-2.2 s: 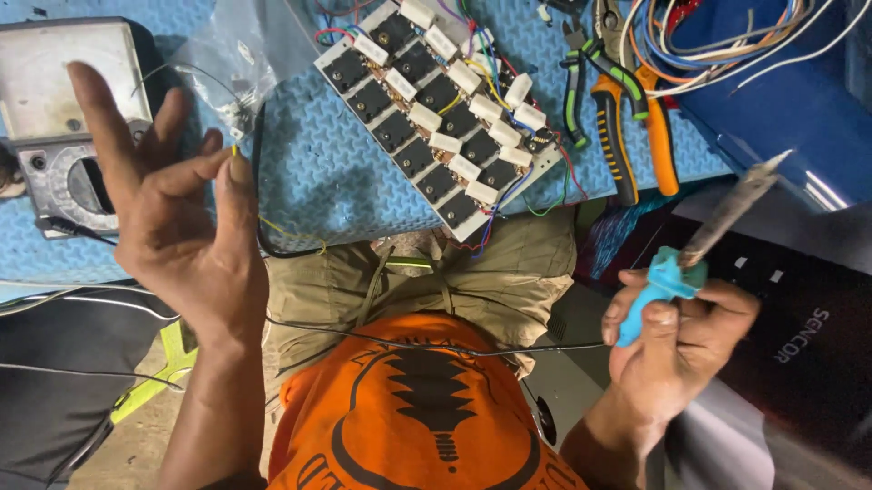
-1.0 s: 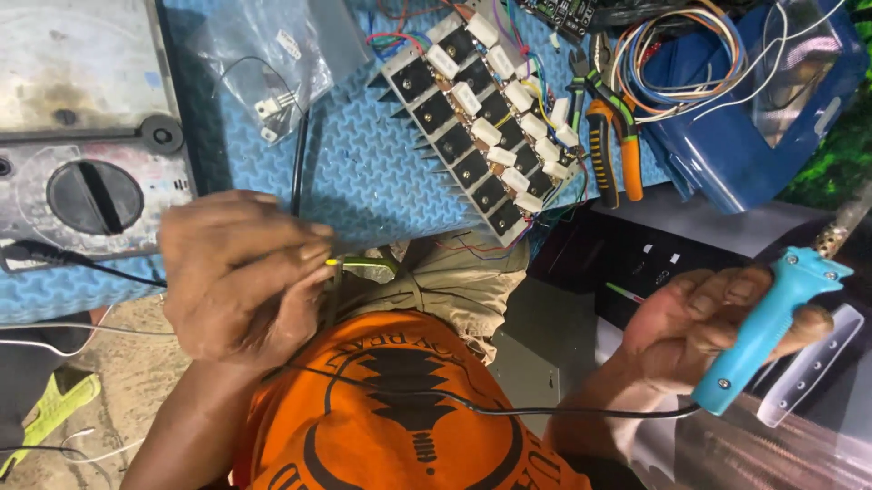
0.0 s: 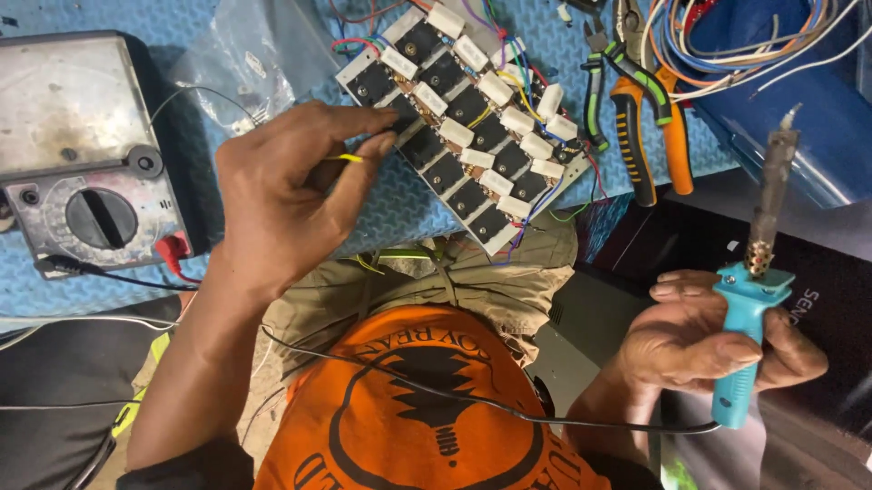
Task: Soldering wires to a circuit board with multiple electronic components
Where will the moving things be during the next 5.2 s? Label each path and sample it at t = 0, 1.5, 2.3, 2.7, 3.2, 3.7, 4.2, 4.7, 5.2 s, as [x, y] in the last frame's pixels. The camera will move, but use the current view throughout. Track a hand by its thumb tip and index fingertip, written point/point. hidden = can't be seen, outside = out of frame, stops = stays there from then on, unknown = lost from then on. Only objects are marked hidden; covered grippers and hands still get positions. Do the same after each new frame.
soldering iron with blue handle: [752, 289] [508, 296] [332, 270] [310, 233] [303, 173] [317, 163] [323, 162] stops
thin yellow wire: [346, 158] [419, 338] [287, 338] [243, 263] [229, 172] [244, 158] [251, 158] stops
left hand: [385, 138]/[390, 122] [425, 299]/[443, 289] [356, 301]/[304, 266] [307, 258]/[283, 205] [297, 191]/[277, 152] [311, 181]/[290, 144] [315, 181]/[298, 142] [320, 179]/[304, 144] [321, 181]/[306, 142]
right hand: [753, 342]/[766, 319] [494, 349]/[518, 326] [488, 268]/[492, 268] [523, 147]/[531, 138] [509, 135]/[511, 130] [512, 133]/[516, 127] [513, 129]/[516, 128] [494, 126]/[501, 120] [464, 133]/[477, 111]

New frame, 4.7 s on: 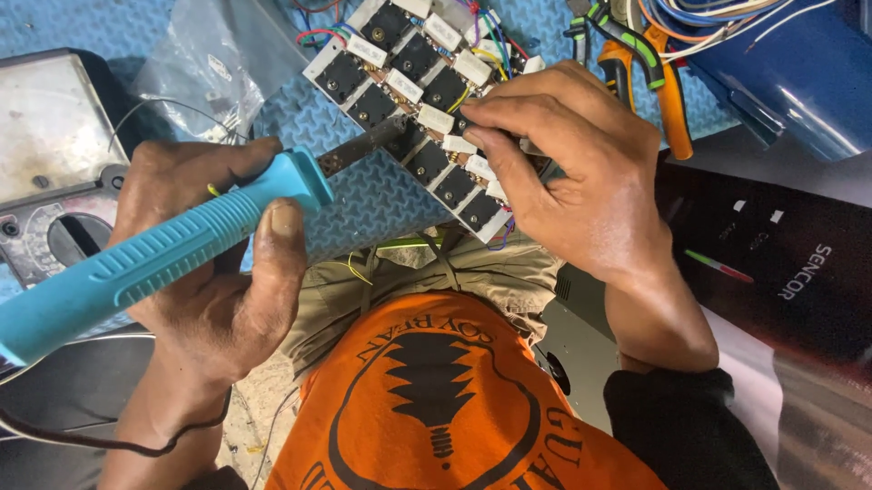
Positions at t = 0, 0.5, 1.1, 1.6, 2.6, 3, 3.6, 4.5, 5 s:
soldering iron with blue handle: [290, 184] [293, 184] [298, 180] [302, 185] [306, 178] [311, 178] [265, 203] [260, 271] [262, 265]
thin yellow wire: [213, 191] [215, 189] [224, 184] [233, 191] [233, 179] [240, 179] [178, 220] [207, 314] [192, 324]
left hand: [285, 205]/[266, 169] [286, 207]/[269, 166] [293, 202]/[276, 157] [300, 205]/[280, 152] [305, 201]/[283, 141] [307, 200]/[285, 144] [257, 229]/[232, 180] [272, 294]/[238, 243] [266, 293]/[223, 247]
right hand: [467, 120]/[473, 114] [438, 131]/[446, 107] [435, 128]/[440, 107] [432, 127]/[440, 107] [433, 128]/[441, 107] [431, 127]/[443, 110] [427, 133]/[426, 107] [428, 109]/[420, 113] [437, 217]/[517, 156]

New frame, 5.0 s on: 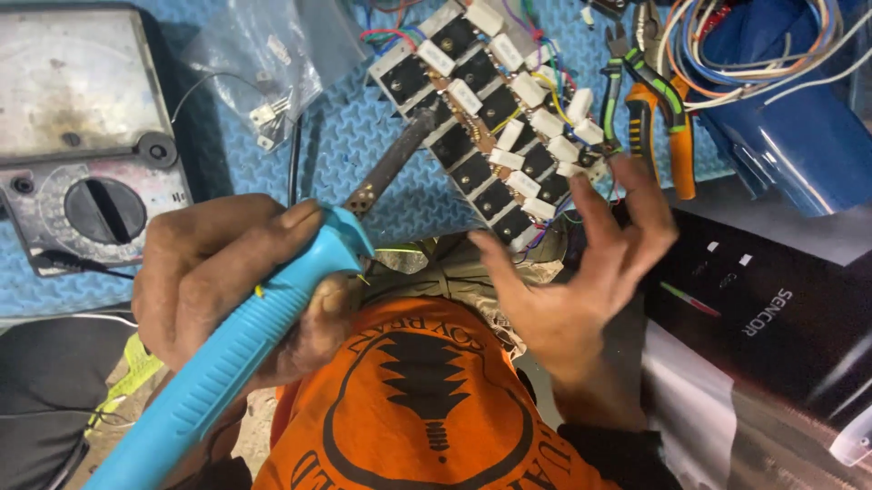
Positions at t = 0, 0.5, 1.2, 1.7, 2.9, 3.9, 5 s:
soldering iron with blue handle: [334, 242] [342, 265] [378, 309] [485, 338] [612, 378] [682, 340] [555, 279]
thin yellow wire: [259, 291] [269, 322] [335, 394] [479, 417] [409, 359] [457, 164] [388, 239]
circuit board with transistors and white resistors: [488, 125] [493, 121] [481, 101] [494, 99] stops
left hand: [334, 271]/[300, 219] [340, 299]/[302, 239] [393, 343]/[365, 314] [491, 335]/[494, 346] [613, 412]/[646, 398] [438, 159]/[446, 161] [465, 110]/[465, 110]
right hand: [484, 222]/[579, 178] [497, 233]/[634, 145] [538, 204]/[623, 44] unknown

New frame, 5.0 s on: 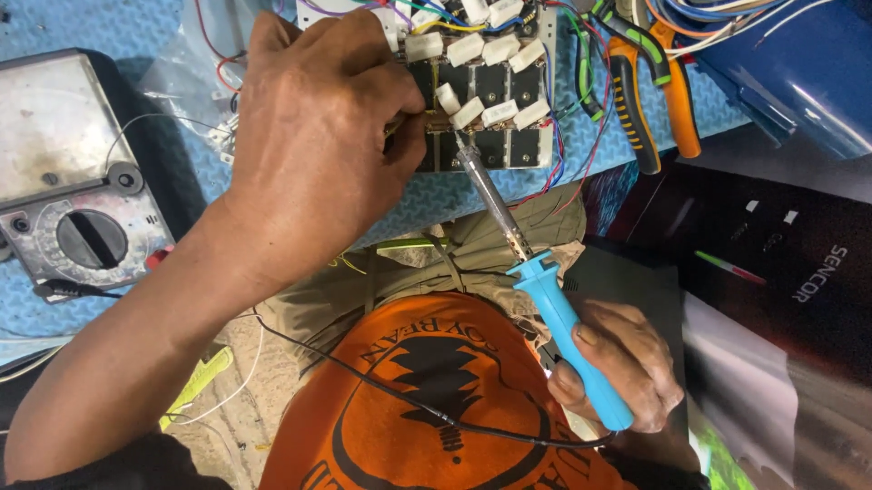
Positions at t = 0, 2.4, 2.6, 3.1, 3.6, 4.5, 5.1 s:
soldering iron with blue handle: [537, 276] [542, 257] [536, 250] [527, 240] [529, 238] [517, 233] [514, 230]
left hand: [406, 117]/[403, 118] [421, 128]/[410, 119] [414, 135]/[401, 130] [419, 128]/[406, 129] [415, 124]/[403, 131] [418, 130]/[415, 131] [415, 137]/[410, 133]
right hand: [563, 370]/[589, 336] [572, 348]/[614, 331] [572, 336]/[606, 318] [566, 318]/[590, 299] [574, 294]/[604, 303] [560, 301]/[591, 293] [562, 307]/[582, 283]

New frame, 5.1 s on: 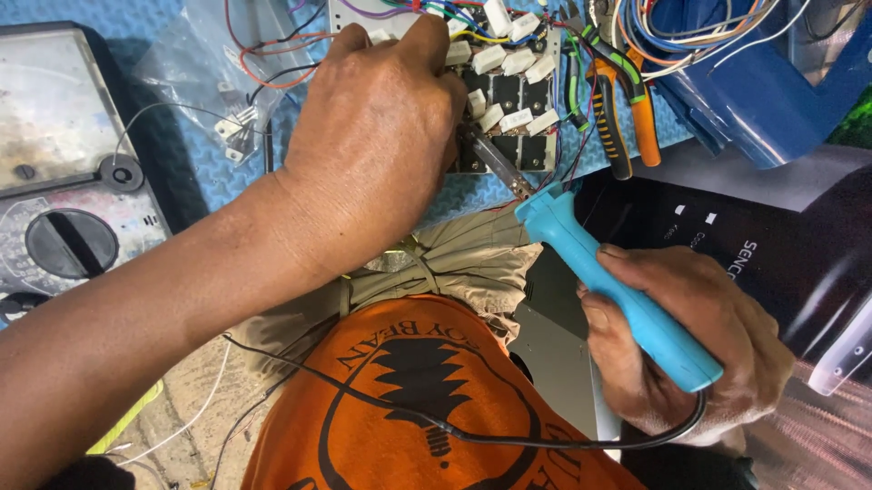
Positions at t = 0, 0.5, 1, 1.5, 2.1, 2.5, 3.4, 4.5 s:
soldering iron with blue handle: [549, 215] [545, 217] [578, 263] [620, 306] [588, 282] [594, 164] [603, 148] [561, 263]
thin yellow wire: hidden hidden hidden [360, 264] [412, 143] [413, 130] [420, 137] [427, 150]
left hand: [435, 129]/[431, 126] [432, 133]/[428, 129] [434, 126]/[424, 127] [436, 134]/[412, 127] [454, 121]/[447, 113] [453, 113]/[448, 105] [459, 119]/[454, 115] [462, 129]/[461, 134]
right hand: [596, 283]/[613, 261] [595, 281]/[616, 266] [633, 326]/[615, 345] [674, 361]/[619, 333] [629, 353]/[646, 334] [561, 234]/[575, 219] [566, 224]/[598, 207] [607, 329]/[613, 300]

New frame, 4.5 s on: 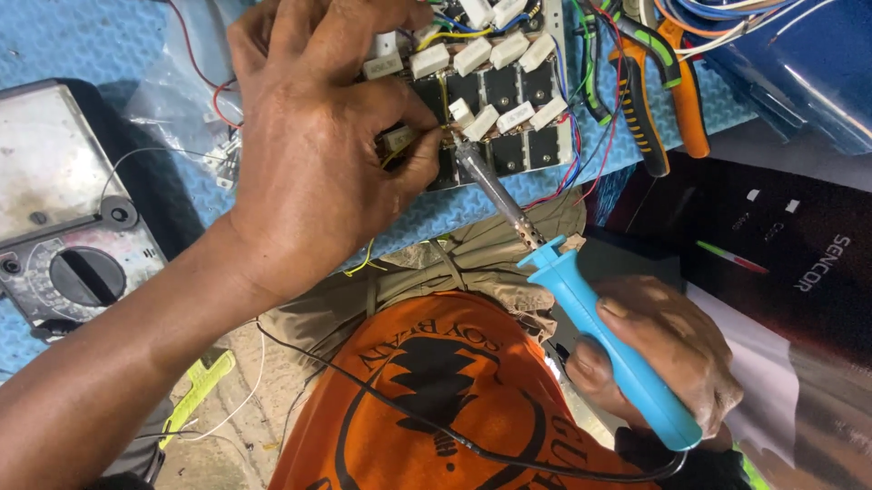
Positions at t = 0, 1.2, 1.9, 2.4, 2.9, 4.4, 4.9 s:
soldering iron with blue handle: [555, 268] [546, 250] [544, 245] [544, 240] [540, 236] [623, 308] [555, 276]
left hand: [430, 129]/[423, 137] [423, 130]/[418, 136] [416, 136]/[415, 138] [422, 134]/[417, 135] [421, 126]/[412, 132] [427, 125]/[409, 126] [428, 138]/[417, 141]
right hand: [604, 346]/[617, 309] [584, 324]/[623, 302] [577, 309]/[621, 289] [581, 292]/[618, 274] [575, 295]/[611, 269] [686, 354]/[609, 337] [606, 360]/[630, 324]

